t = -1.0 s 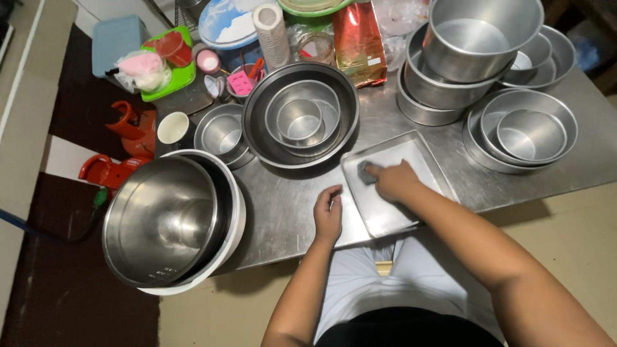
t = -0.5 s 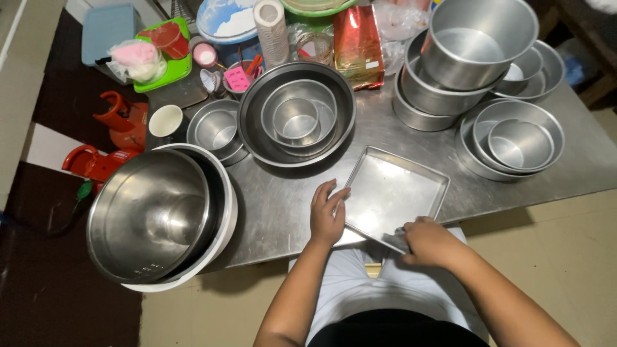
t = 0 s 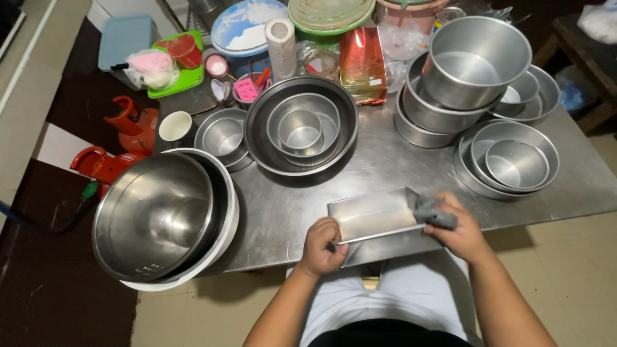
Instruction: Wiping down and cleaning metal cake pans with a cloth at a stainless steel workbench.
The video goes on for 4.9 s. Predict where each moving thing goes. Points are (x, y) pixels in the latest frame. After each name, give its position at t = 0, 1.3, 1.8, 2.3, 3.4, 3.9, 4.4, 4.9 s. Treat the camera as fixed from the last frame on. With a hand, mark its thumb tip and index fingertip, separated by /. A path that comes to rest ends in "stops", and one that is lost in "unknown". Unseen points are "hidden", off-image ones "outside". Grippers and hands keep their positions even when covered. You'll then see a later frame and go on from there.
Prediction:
square metal cake pan: (378, 225) (360, 209) (351, 204) (353, 206) (363, 219) (359, 227) (368, 230) (355, 228)
gray cloth: (433, 213) (363, 217) (323, 215) (335, 225) (340, 246) (375, 189) (332, 221) (415, 206)
left hand: (349, 246)/(333, 244) (311, 214)/(328, 213) (303, 215)/(322, 208) (305, 213)/(328, 212) (314, 214)/(336, 216) (307, 210)/(331, 212) (304, 210)/(327, 207) (295, 209)/(315, 205)
right hand: (425, 231)/(426, 222) (354, 230)/(349, 204) (319, 239)/(313, 198) (335, 240)/(323, 221) (337, 265)/(325, 238) (383, 191)/(389, 180) (319, 240)/(311, 215) (435, 206)/(431, 204)

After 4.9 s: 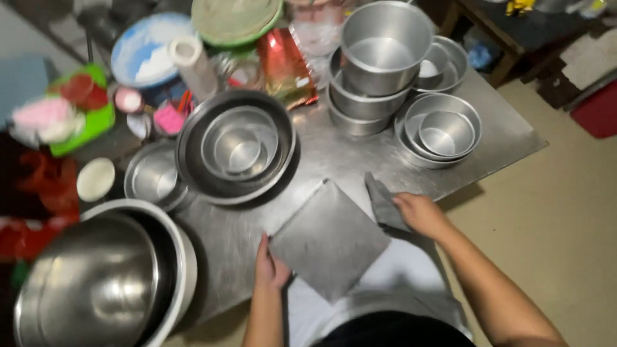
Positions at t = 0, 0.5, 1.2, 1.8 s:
square metal cake pan: (330, 239) (349, 237) (368, 209) (365, 204)
gray cloth: (384, 204) (483, 157) (480, 179) (456, 213)
nested stack of round cake pans: (439, 130) (439, 130) (463, 152) (460, 169)
left hand: (264, 232)/(285, 224) (309, 255)/(303, 263) (368, 261)/(353, 260) (361, 254)/(348, 256)
right hand: (402, 201)/(398, 200) (451, 167)/(464, 149) (436, 186)/(439, 178) (434, 221)/(438, 211)

